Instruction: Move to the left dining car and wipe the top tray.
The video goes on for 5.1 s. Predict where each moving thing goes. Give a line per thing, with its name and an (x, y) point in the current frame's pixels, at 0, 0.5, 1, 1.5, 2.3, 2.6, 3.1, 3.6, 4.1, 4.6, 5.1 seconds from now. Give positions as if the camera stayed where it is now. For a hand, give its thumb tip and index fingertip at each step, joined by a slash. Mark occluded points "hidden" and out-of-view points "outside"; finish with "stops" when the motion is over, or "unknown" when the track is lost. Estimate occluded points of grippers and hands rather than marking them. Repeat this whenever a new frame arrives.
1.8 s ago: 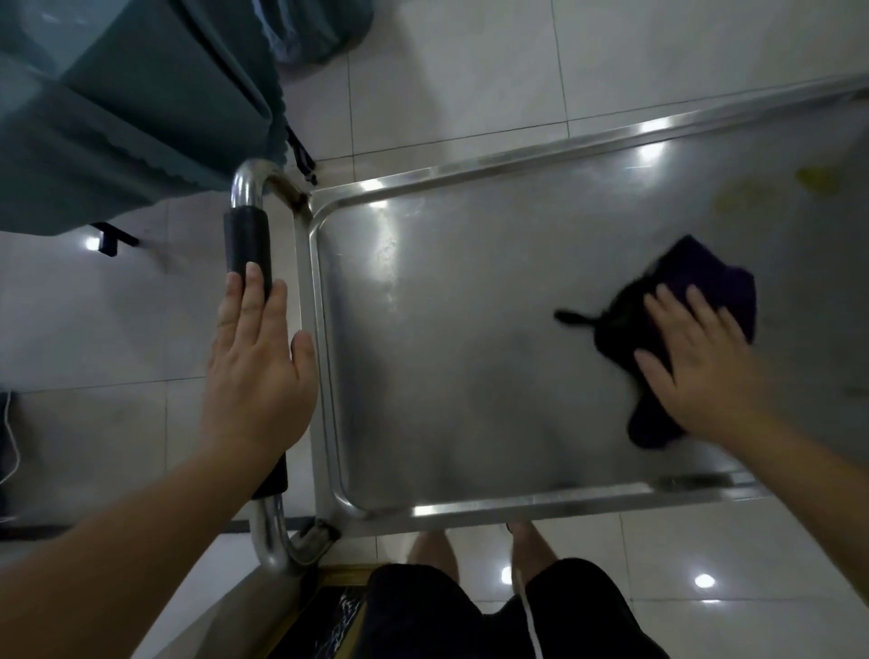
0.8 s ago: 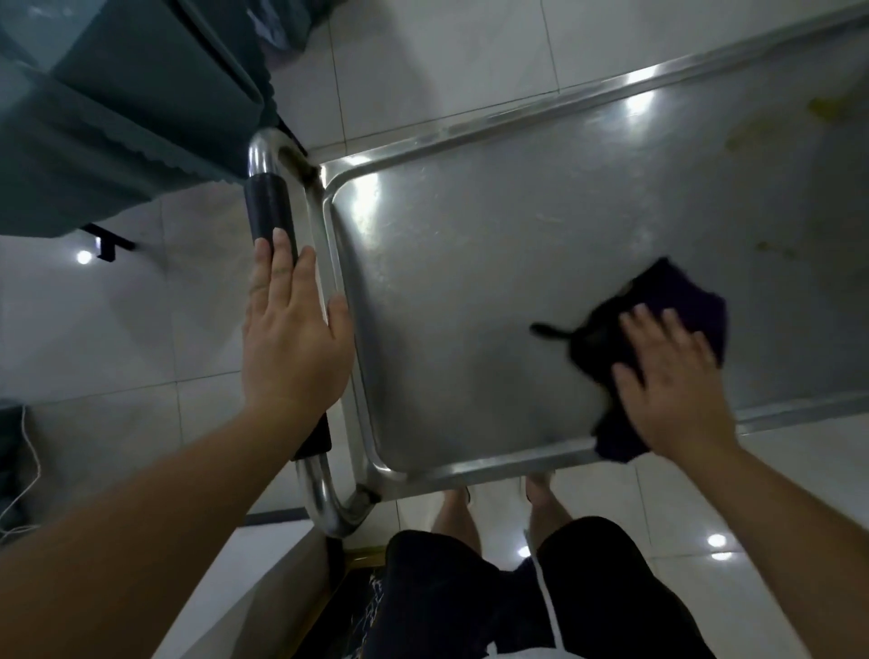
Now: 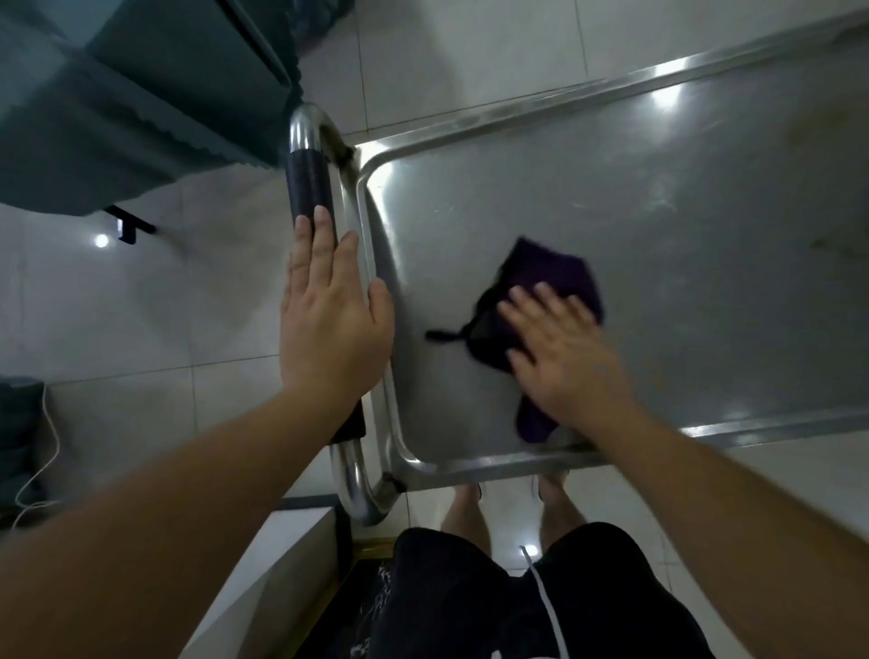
purple and black rag: (532, 319) (599, 256) (509, 249) (553, 191) (731, 93) (463, 131) (434, 299) (604, 350) (669, 342) (674, 347) outside
left hand: (372, 276)/(343, 228) (373, 272)/(343, 226) (375, 282)/(352, 234) (367, 264)/(338, 214) (363, 275)/(340, 224) (363, 275)/(338, 222) (366, 271)/(336, 220) (369, 269)/(343, 211) (417, 322)/(431, 265) (579, 341)/(565, 295) (707, 301)/(671, 258)
right hand: (514, 349)/(510, 304) (549, 270)/(587, 236) (491, 281)/(486, 241) (510, 206)/(543, 170) (700, 88)/(747, 68) (426, 159)/(440, 113) (412, 346)/(400, 301) (578, 395)/(571, 344) (630, 366)/(644, 312) (641, 383)/(644, 327) (859, 378)/(847, 321)

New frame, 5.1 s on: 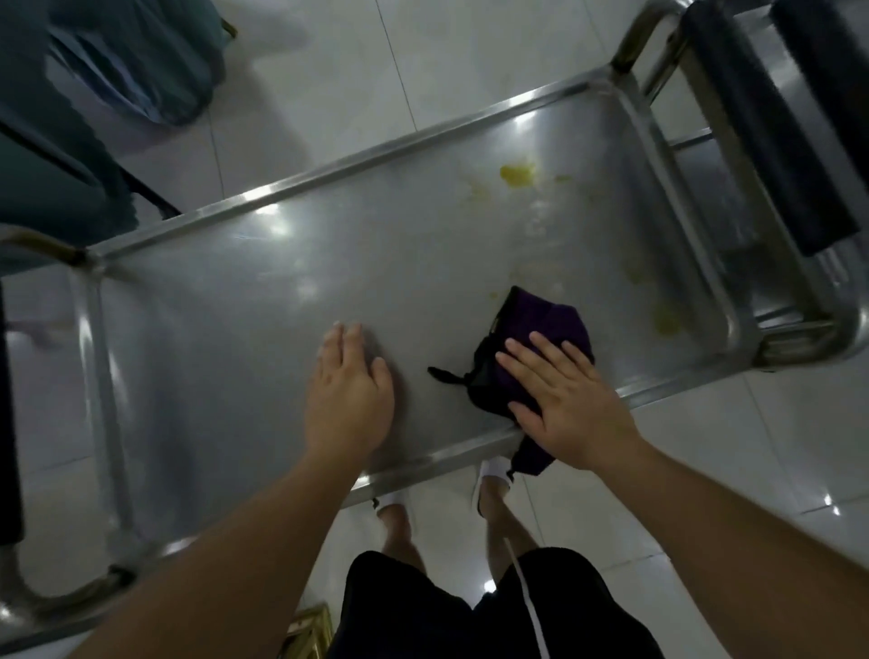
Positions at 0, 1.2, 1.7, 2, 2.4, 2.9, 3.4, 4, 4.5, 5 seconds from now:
purple and black rag: (530, 360) (582, 223) (384, 255) (526, 162) (441, 186) (529, 107) (334, 194) (612, 139) (692, 333) (534, 109)
left hand: (374, 357)/(350, 322) (358, 343)/(331, 309) stops
right hand: (515, 403)/(507, 354) (554, 249)/(566, 208) (362, 297)/(363, 250) (504, 192)/(515, 151) (400, 207)/(428, 167) (501, 122)/(528, 85) (320, 231)/(306, 188) (585, 158)/(610, 120) (658, 360)/(681, 322) (506, 114)/(527, 72)

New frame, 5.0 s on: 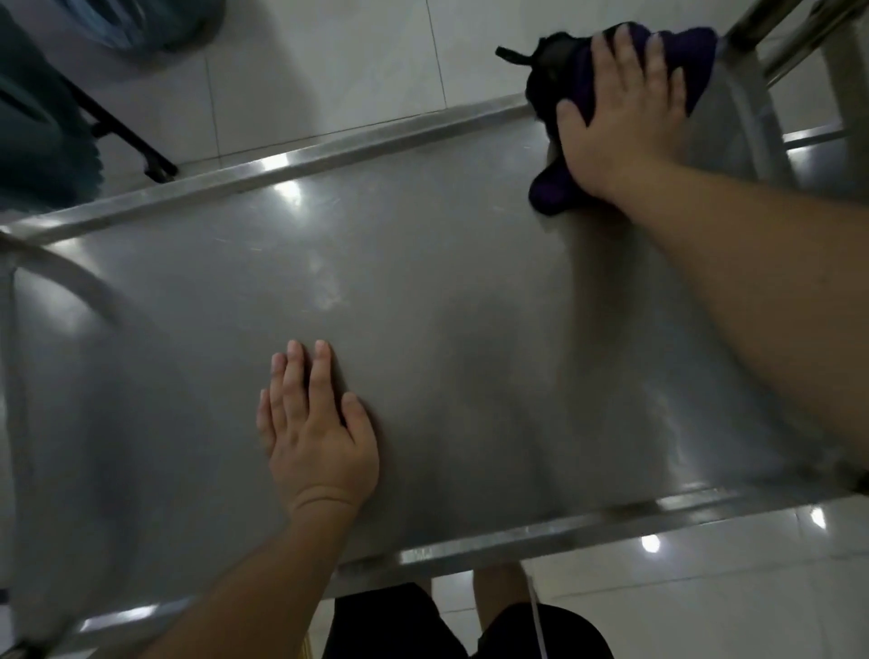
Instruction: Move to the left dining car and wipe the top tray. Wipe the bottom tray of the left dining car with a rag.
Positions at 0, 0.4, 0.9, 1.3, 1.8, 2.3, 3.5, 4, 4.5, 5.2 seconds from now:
purple and black rag: (611, 95) (605, 383) (511, 170) (481, 290) (481, 468) (349, 181) (412, 632) outside outside outside
left hand: (344, 398)/(311, 345) (344, 397)/(309, 345) (345, 397)/(311, 345) (345, 394)/(311, 344) (301, 407)/(277, 345) (249, 413)/(218, 358) (238, 570)/(234, 505) outside outside outside
right hand: (571, 100)/(609, 38) (570, 429)/(582, 362) (468, 207)/(491, 148) (445, 337)/(462, 271) (454, 532)/(463, 460) (305, 211)/(335, 152) (376, 656)/(414, 633) outside outside outside

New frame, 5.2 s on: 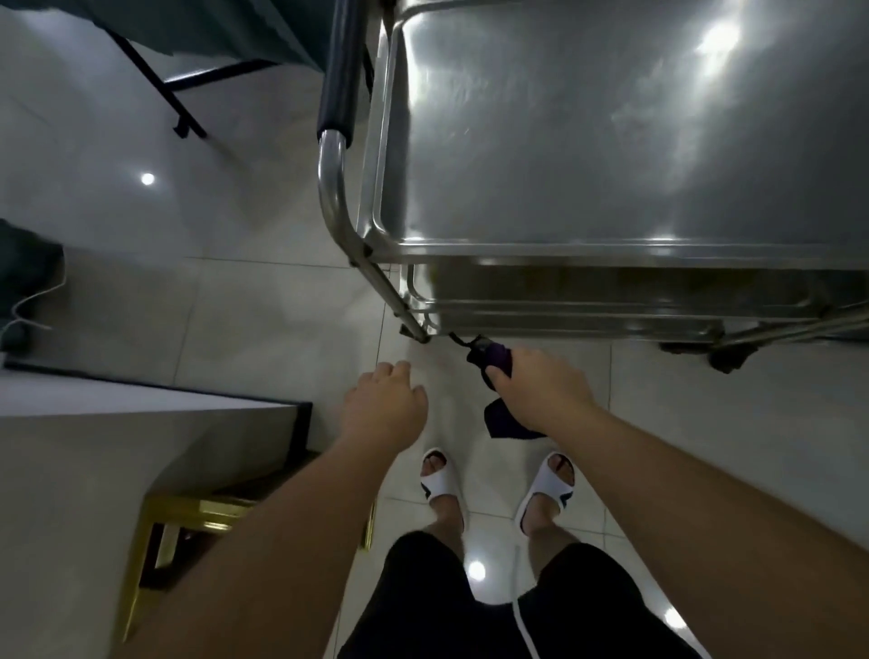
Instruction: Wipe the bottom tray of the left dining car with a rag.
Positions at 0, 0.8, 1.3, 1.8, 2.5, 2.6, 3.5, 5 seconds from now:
purple and black rag: (505, 380) (452, 267) (425, 265) (547, 271) (429, 263) (462, 258) (427, 257) (540, 275)
left hand: (417, 381)/(405, 364) (404, 294)/(392, 290) (391, 276)/(390, 284) (393, 282)/(390, 289) (392, 280)/(391, 290) (391, 280)/(389, 291) (391, 279)/(389, 290) (431, 319)/(426, 322)
right hand: (489, 366)/(511, 373) (446, 259)/(464, 254) (402, 287)/(397, 267) (530, 277)/(541, 257) (414, 279)/(414, 255) (445, 273)/(450, 250) (416, 274)/(410, 250) (524, 287)/(526, 262)

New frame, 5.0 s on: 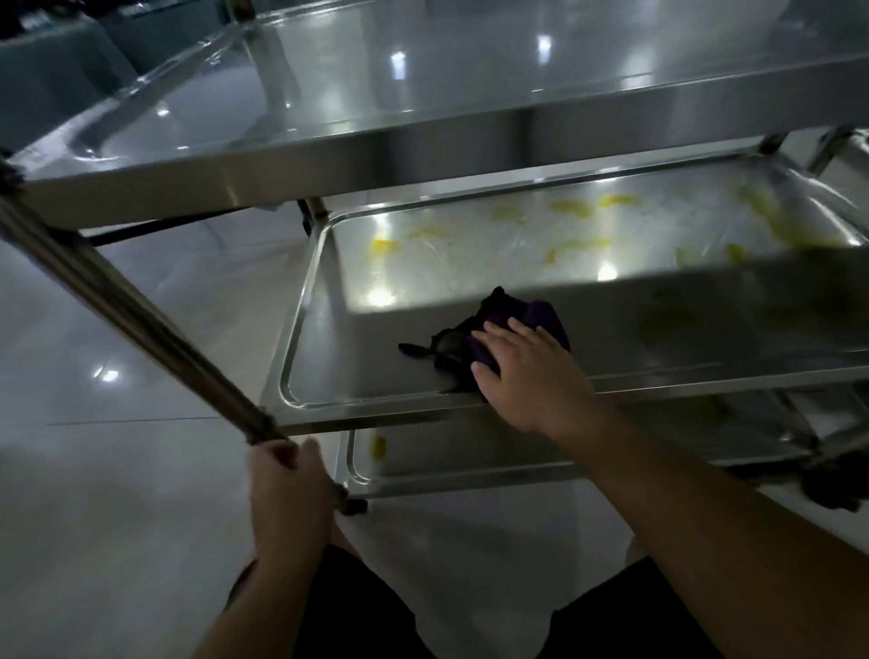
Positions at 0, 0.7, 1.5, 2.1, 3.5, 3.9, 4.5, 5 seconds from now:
purple and black rag: (500, 340) (731, 311) (656, 312) (841, 259) (596, 337) (670, 326) (443, 346) (441, 377)
left hand: (311, 437)/(300, 445) (537, 343)/(516, 335) (541, 351)/(508, 321) (543, 354)/(506, 320) (536, 349)/(511, 322) (512, 351)/(501, 331) (371, 363)/(357, 343) (368, 372)/(359, 346)
right hand: (475, 359)/(474, 327) (708, 324)/(701, 297) (632, 332)/(625, 308) (793, 252)/(809, 243) (572, 363)/(569, 333) (639, 338)/(648, 310) (405, 371)/(423, 336) (421, 414)/(432, 388)

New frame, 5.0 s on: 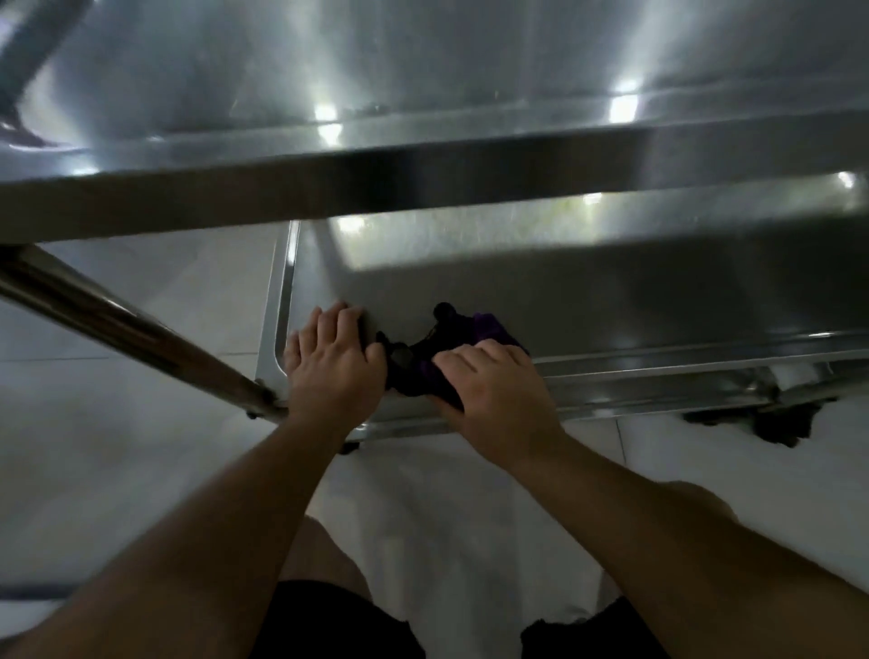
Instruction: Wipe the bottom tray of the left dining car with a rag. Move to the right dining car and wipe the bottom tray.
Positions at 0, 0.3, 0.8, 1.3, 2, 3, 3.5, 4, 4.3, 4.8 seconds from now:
purple and black rag: (455, 353) (462, 392) outside hidden hidden outside outside outside outside outside
left hand: (376, 344)/(361, 312) (369, 434)/(354, 398) outside unknown
right hand: (435, 393)/(444, 363) (459, 412)/(478, 404) outside unknown

